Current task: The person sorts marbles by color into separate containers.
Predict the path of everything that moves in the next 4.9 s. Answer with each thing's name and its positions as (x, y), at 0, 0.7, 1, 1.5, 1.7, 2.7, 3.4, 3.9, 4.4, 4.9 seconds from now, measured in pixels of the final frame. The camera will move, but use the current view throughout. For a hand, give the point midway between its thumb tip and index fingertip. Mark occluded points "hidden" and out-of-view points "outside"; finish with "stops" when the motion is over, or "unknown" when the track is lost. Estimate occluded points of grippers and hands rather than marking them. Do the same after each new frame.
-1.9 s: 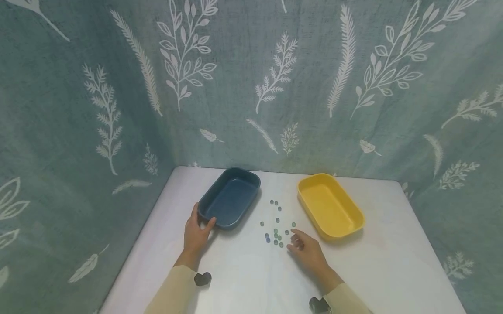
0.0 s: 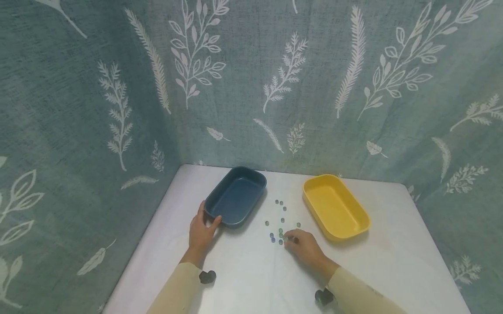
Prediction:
green glass marble: (285, 238) (275, 216) (269, 209) (260, 203) (259, 202) (256, 199) hidden hidden hidden (233, 203)
right hand: (277, 237) (266, 216) (260, 209) (252, 203) (250, 202) (247, 200) (255, 204) (268, 211) (279, 220) (281, 229)

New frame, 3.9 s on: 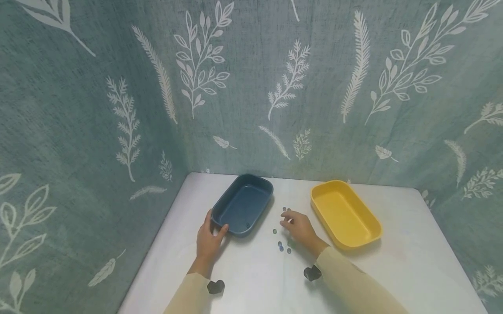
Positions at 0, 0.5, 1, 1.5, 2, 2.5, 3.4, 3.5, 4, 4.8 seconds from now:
green glass marble: hidden (293, 246) (293, 246) (293, 246) (294, 246) (292, 245) (287, 234) (283, 233) (272, 225) (257, 221)
right hand: (275, 218) (286, 227) (288, 236) (287, 242) (286, 244) (285, 243) (279, 234) (276, 232) (264, 225) (250, 221)

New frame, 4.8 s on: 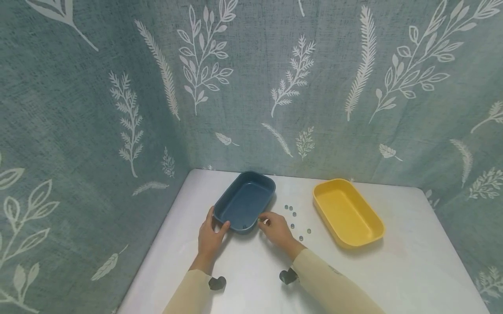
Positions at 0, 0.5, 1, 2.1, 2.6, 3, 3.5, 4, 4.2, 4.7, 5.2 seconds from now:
green glass marble: (309, 230) (309, 230) (309, 230) (309, 230) (309, 230) (309, 230) (308, 230) (309, 230) (309, 228) (308, 226) (297, 222)
right hand: (252, 219) (246, 219) (244, 220) (273, 222) (300, 226) (302, 224) (301, 228) (302, 226) (302, 226) (300, 224) (289, 220)

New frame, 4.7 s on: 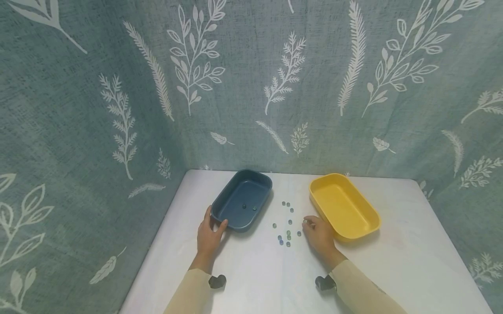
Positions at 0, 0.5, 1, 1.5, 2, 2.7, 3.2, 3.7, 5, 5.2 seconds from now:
green glass marble: (304, 222) (294, 218) (282, 217) (274, 216) (266, 216) (254, 218) (250, 218) (249, 219) hidden hidden
right hand: (297, 220) (286, 217) (274, 216) (266, 216) (259, 215) (247, 217) (243, 218) (242, 219) (258, 217) (269, 217)

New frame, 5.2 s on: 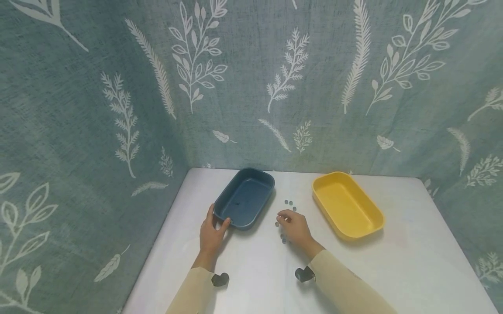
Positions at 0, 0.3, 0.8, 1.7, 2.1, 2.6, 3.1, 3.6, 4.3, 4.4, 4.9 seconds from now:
green glass marble: hidden (291, 236) (291, 236) (292, 236) (292, 235) (292, 234) (291, 229) (281, 224) (267, 220) (265, 220) (257, 218)
right hand: (271, 215) (283, 219) (289, 226) (284, 232) (284, 232) (285, 232) (284, 228) (274, 223) (260, 220) (258, 219) (249, 217)

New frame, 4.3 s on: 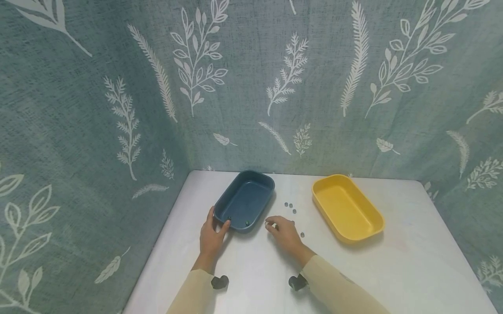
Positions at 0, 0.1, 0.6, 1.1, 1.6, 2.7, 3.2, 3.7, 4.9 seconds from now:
green glass marble: (267, 222) (265, 222) (256, 220) (252, 220) (251, 221) hidden hidden hidden hidden
right hand: (260, 222) (258, 221) (249, 219) (245, 219) (244, 221) (276, 219) (285, 224) (284, 230) (283, 229)

